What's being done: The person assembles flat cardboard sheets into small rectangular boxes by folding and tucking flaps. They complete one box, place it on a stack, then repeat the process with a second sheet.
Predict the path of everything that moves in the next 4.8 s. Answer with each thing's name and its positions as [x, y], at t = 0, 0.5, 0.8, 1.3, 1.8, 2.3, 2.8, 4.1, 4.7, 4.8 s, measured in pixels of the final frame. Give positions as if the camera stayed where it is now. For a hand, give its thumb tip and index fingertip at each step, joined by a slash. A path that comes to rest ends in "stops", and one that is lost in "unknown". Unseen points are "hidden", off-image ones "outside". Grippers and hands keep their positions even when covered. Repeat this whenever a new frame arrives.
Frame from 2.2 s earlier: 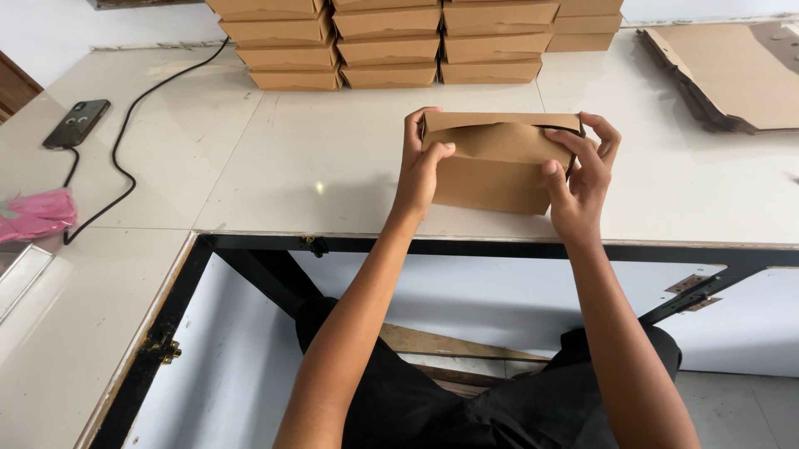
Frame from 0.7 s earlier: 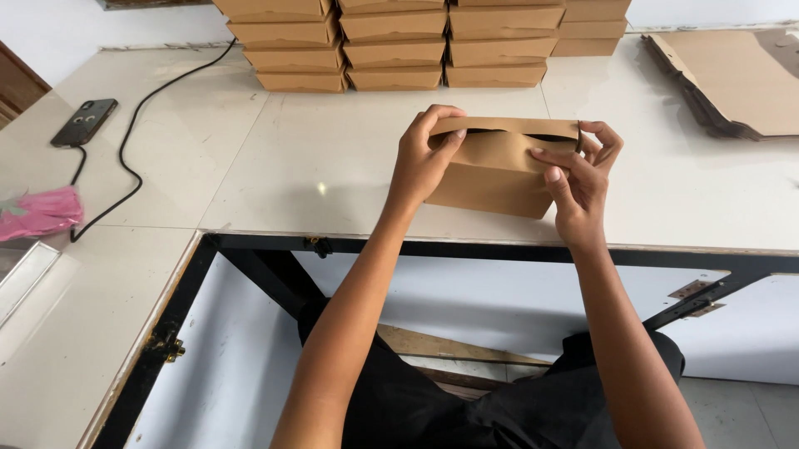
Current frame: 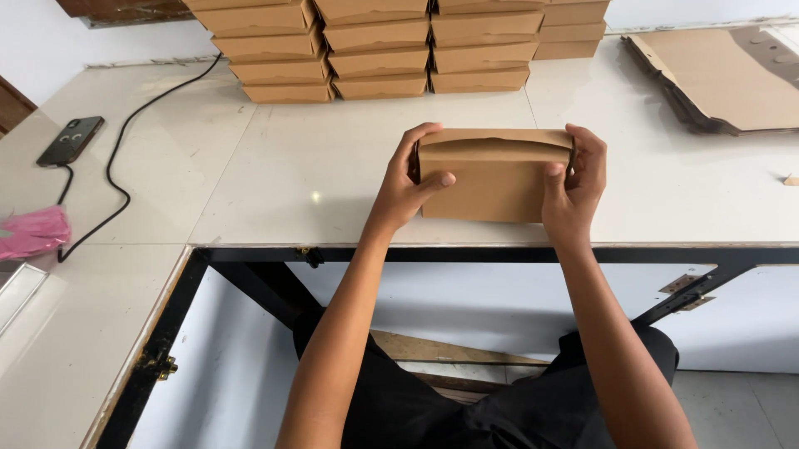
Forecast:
folded brown cardboard box: [492, 175] [498, 169] [555, 143] [588, 111] [596, 71] [584, 54] stops
left hand: [457, 177]/[438, 124] [459, 189]/[451, 124] [494, 168]/[519, 134] [518, 163]/[537, 123] [496, 151]/[502, 138] [496, 143]/[500, 133] [491, 138]/[498, 135] [487, 134]/[488, 140] stops
right hand: [561, 170]/[576, 132] [549, 180]/[566, 140] [616, 165]/[600, 128] [602, 145]/[588, 114] [593, 100]/[592, 76] [568, 85]/[571, 58] [584, 91]/[589, 59] [704, 102]/[702, 89] [699, 101]/[693, 83] [701, 101]/[695, 84]

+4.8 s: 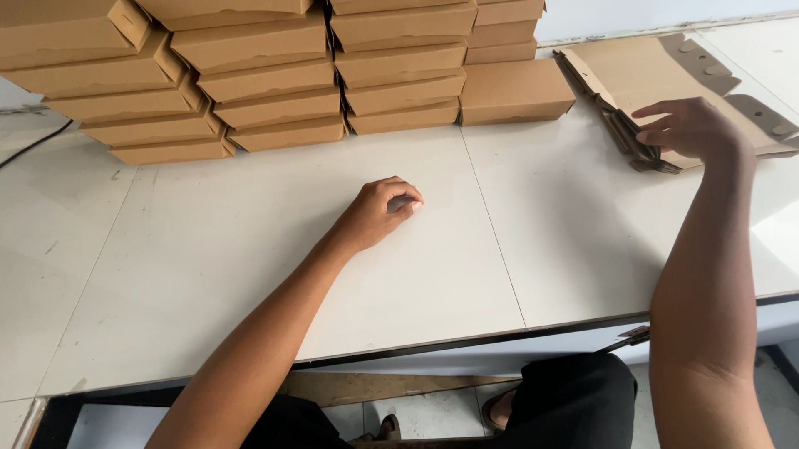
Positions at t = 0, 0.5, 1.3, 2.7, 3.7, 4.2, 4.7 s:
flat die-cut cardboard sheet: [672, 92] [672, 92] [663, 88] [671, 93] [555, 165] [469, 218] [447, 305]
left hand: [416, 204]/[420, 208] [415, 204]/[420, 208] [414, 205]/[420, 210] [414, 208]/[420, 213] [409, 207]/[418, 205] [235, 217]/[304, 187] outside/[339, 402]
right hand: [643, 139]/[635, 118] [641, 140]/[635, 122] [664, 130]/[645, 107] [661, 134]/[646, 128] unknown

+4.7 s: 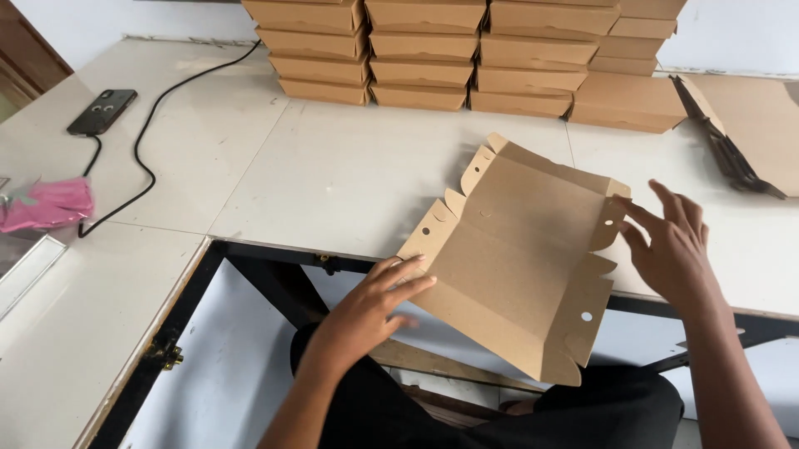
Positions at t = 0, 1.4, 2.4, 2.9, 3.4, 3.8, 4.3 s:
flat die-cut cardboard sheet: [518, 253] [496, 215] [505, 203] [503, 204] [510, 206] [511, 195] [514, 195]
left hand: [409, 315]/[430, 277] [498, 308]/[495, 244] [485, 280]/[484, 224] [478, 281]/[482, 227] [436, 297]/[473, 232] [440, 201]/[435, 205] [501, 220]/[500, 192]
right hand: [623, 231]/[613, 204] [492, 291]/[498, 247] [512, 256]/[531, 220] [514, 272]/[528, 217] [551, 267]/[538, 229] [566, 212]/[571, 186] [530, 193]/[527, 178]

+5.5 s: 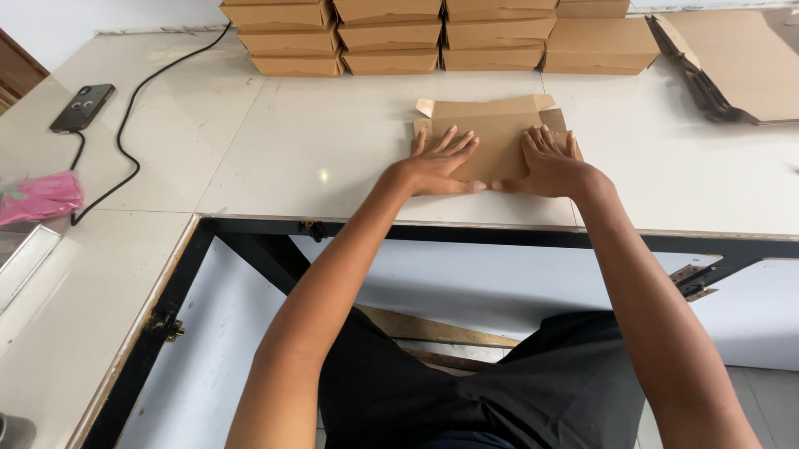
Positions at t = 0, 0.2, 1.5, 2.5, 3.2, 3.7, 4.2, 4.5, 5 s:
flat die-cut cardboard sheet: [494, 146] [496, 145] [507, 136] [508, 171] [510, 175] [504, 183] [507, 178] [505, 175] [500, 180]
left hand: [489, 188]/[478, 142] [498, 186]/[487, 140] [473, 191]/[468, 121] [477, 127]/[475, 90] [497, 111]/[495, 96] [479, 109]/[481, 95] [473, 111]/[467, 94] [502, 104]/[499, 94] [441, 107]/[434, 104]
right hand: [490, 186]/[520, 136] [491, 184]/[524, 134] [591, 174]/[589, 174] [508, 132]/[517, 75] [494, 124]/[492, 97] [530, 118]/[515, 100] [513, 126]/[511, 101] [515, 124]/[510, 92] [519, 101]/[523, 102]

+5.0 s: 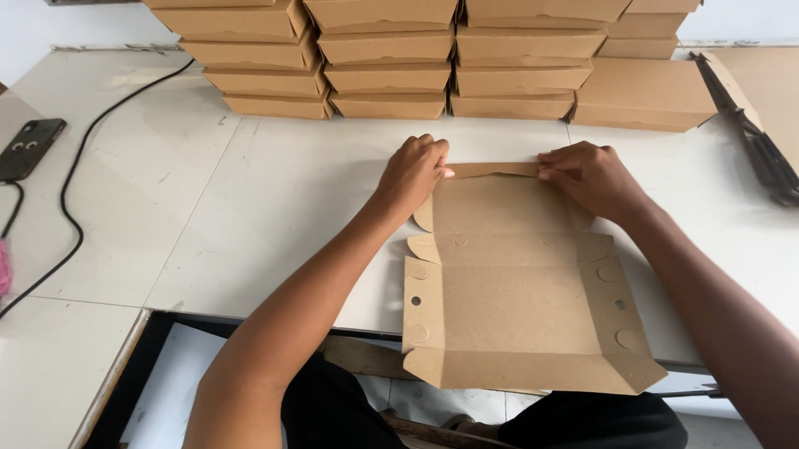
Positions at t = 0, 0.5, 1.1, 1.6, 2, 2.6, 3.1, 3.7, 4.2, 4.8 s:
flat die-cut cardboard sheet: [514, 267] [524, 278] [507, 232] [507, 213] [511, 224] [490, 215] [504, 228] [513, 233] [506, 235] [493, 270]
left hand: [445, 172]/[436, 170] [463, 181]/[460, 169] [431, 134]/[461, 112] [457, 154]/[459, 146] [468, 229]/[493, 182] [487, 226]/[483, 160] [510, 240]/[498, 177] [516, 232]/[501, 185] [469, 230]/[456, 179] [449, 250]/[459, 214]
right hand: [540, 174]/[545, 173] [557, 167]/[549, 158] [605, 117]/[611, 112] [600, 156]/[614, 123] [592, 196]/[553, 190] [539, 225]/[505, 196] [491, 211]/[503, 165] [526, 210]/[542, 171] [535, 214]/[549, 170] [551, 314]/[547, 244]

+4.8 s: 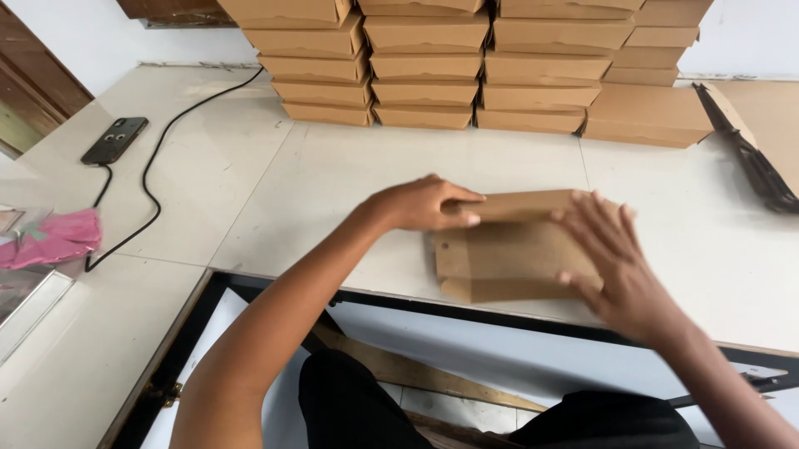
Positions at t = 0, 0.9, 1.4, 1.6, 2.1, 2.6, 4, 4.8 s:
flat die-cut cardboard sheet: [512, 243] [524, 236] [529, 223] [525, 223] [515, 226] [519, 226] [526, 227] [532, 231]
left hand: [475, 222]/[484, 199] [453, 185]/[446, 167] [436, 288]/[435, 267] [449, 302]/[457, 292] [449, 304]/[448, 273] [448, 300]/[451, 286] [479, 279]/[478, 259] [487, 283]/[484, 264]
right hand: [562, 277]/[559, 216] [536, 328]/[517, 280] [501, 305]/[498, 262] [505, 305]/[500, 263] [466, 318]/[445, 281] [473, 317]/[451, 290] [464, 275]/[449, 238] [473, 233]/[461, 217]

